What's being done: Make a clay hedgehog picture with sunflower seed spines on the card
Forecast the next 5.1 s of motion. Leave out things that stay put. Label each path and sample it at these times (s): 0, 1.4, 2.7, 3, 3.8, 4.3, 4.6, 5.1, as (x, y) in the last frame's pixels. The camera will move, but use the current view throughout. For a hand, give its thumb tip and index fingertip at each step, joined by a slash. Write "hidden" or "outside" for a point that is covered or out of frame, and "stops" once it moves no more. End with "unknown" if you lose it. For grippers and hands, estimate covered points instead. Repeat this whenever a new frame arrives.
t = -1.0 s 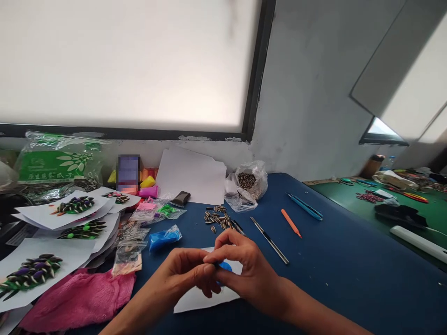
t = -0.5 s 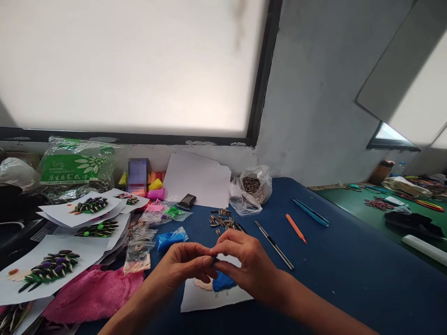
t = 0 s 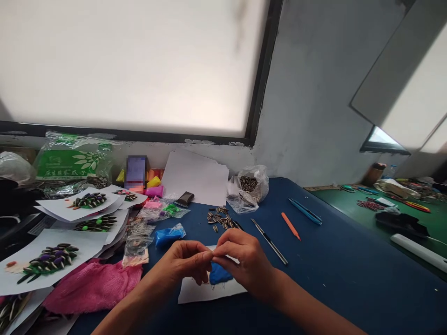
left hand: (218, 251)/(212, 267) (202, 270)/(204, 254) (196, 294)/(208, 257) (196, 293)/(208, 257) (196, 293)/(208, 257) (195, 294)/(208, 258) (194, 293)/(208, 258) (204, 265)/(209, 241)
right hand: (213, 256)/(212, 261) (217, 268)/(215, 272) (228, 285)/(215, 286) (230, 283)/(213, 284) (228, 277)/(211, 275) (230, 276)/(214, 274) (231, 276)/(216, 275) (231, 270)/(214, 265)

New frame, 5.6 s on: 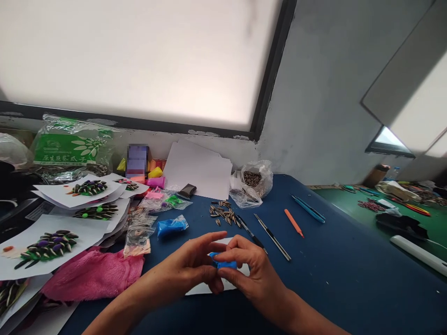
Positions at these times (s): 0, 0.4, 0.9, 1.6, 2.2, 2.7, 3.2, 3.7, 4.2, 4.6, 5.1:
left hand: (225, 276)/(232, 235) (224, 274)/(234, 240) (224, 264)/(213, 266) (210, 235)/(207, 243) (195, 245)/(203, 248) (194, 248)/(201, 249) stops
right hand: (218, 267)/(211, 267) (218, 267)/(214, 273) (226, 261)/(223, 268) (221, 278)/(219, 283) (217, 269)/(215, 276) (215, 269)/(214, 277) (230, 286)/(210, 278) (232, 279)/(212, 275) (229, 280)/(212, 283) (224, 281)/(210, 280) (223, 275)/(208, 270)

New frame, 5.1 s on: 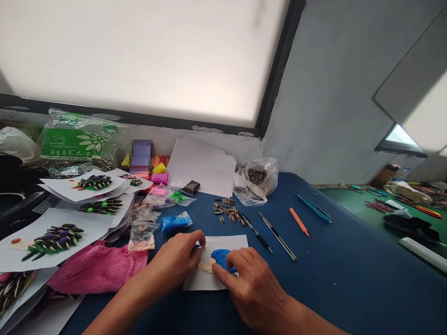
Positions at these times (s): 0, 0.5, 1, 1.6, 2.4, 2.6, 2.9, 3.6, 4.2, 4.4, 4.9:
bag of blue clay: (175, 222) (175, 222) (175, 222) (175, 222) (175, 222) (175, 222) (175, 222) (183, 218) (204, 231) (205, 234) (210, 227)
left hand: (197, 247)/(203, 247) (198, 246)/(203, 245) (203, 240)/(202, 246) (198, 216)/(190, 219) (212, 245)/(203, 258) (213, 236)/(203, 234) (236, 235)/(222, 258) (174, 226)/(185, 209) (196, 235)/(207, 224) (200, 237)/(209, 228) (201, 239)/(207, 210)
right hand: (227, 273)/(212, 267) (247, 258)/(231, 258) (241, 265)/(226, 263) (246, 260)/(233, 264) (251, 273)/(239, 277) (255, 271)/(236, 266) (223, 273)/(223, 249) (215, 222)/(208, 218) (213, 223)/(215, 232) (212, 232)/(213, 232) (217, 223)/(217, 224)

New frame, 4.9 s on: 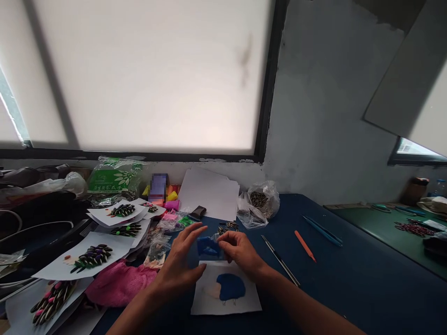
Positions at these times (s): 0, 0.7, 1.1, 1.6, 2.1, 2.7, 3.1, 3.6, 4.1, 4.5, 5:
bag of blue clay: (209, 247) (208, 249) (208, 248) (210, 249) (206, 245) (204, 244) (210, 232) (206, 234) stops
small bag of black clay: (157, 251) (157, 251) (157, 251) (157, 251) (157, 251) (157, 251) (157, 251) (165, 240) (171, 228) (190, 253) (200, 265)
left hand: (202, 259)/(208, 232) (207, 247)/(198, 264) (209, 245)/(205, 262) (210, 247)/(205, 264) (205, 239)/(202, 256) (207, 254)/(208, 235) (195, 248)/(192, 235) (155, 253)/(162, 243) (173, 223)/(177, 217) (195, 235)/(192, 240) (208, 249)/(206, 255)
right hand: (216, 243)/(217, 245) (212, 249)/(214, 254) (211, 249)/(205, 241) (212, 254)/(211, 262) (213, 248)/(205, 251) (213, 241)/(212, 244) (217, 235)/(217, 239) (214, 240)/(209, 244) (211, 246)/(206, 250) (216, 240)/(216, 249) (209, 256)/(209, 258)

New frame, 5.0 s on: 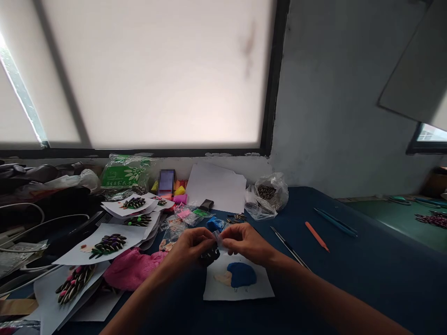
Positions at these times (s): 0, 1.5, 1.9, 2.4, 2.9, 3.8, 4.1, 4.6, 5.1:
small bag of black clay: (212, 250) (210, 250) (209, 247) (201, 239) (200, 248) (181, 247) stops
tiny black clay ball: hidden hidden hidden (219, 233) hidden hidden (228, 273) stops
left hand: (218, 237)/(216, 244) (224, 240)/(214, 253) (221, 238)/(211, 250) (204, 235)/(202, 240) (197, 241)/(201, 232) (214, 253)/(220, 257) stops
right hand: (219, 243)/(219, 246) (220, 243)/(216, 248) (218, 241)/(213, 246) (219, 233)/(220, 239) (223, 255)/(225, 266) (233, 267)/(228, 270) (231, 272)/(226, 277) (228, 273)/(226, 280) (237, 277)/(230, 286)

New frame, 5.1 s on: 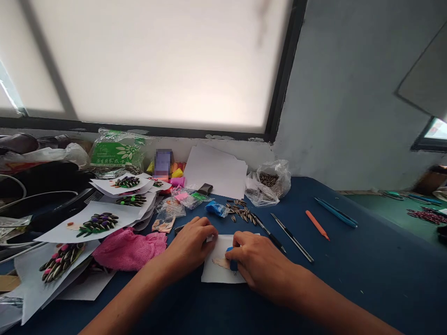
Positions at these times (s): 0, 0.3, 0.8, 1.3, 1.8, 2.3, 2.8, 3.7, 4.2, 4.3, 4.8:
small clear bag with reddish clay: (170, 208) (170, 208) (170, 208) (170, 208) (170, 208) (172, 204) (180, 200) (197, 209) (240, 218) (241, 218) (238, 221)
left hand: (212, 238)/(218, 241) (212, 239)/(218, 241) (211, 237)/(217, 242) (206, 225)/(216, 228) (180, 224)/(194, 213) (183, 213)/(183, 213) (177, 206)/(178, 195) (197, 205)/(191, 207) (224, 213)/(215, 223) (224, 214)/(216, 224) (227, 218)/(219, 226)
right hand: (237, 261)/(229, 270) (238, 260)/(230, 265) (238, 261)/(230, 268) (240, 252)/(225, 251) (239, 247)/(230, 252) (238, 251)/(233, 259) (238, 253)/(233, 260) (235, 247)/(226, 251) (236, 216)/(236, 232) (238, 212)/(236, 230) (231, 230)/(232, 232)

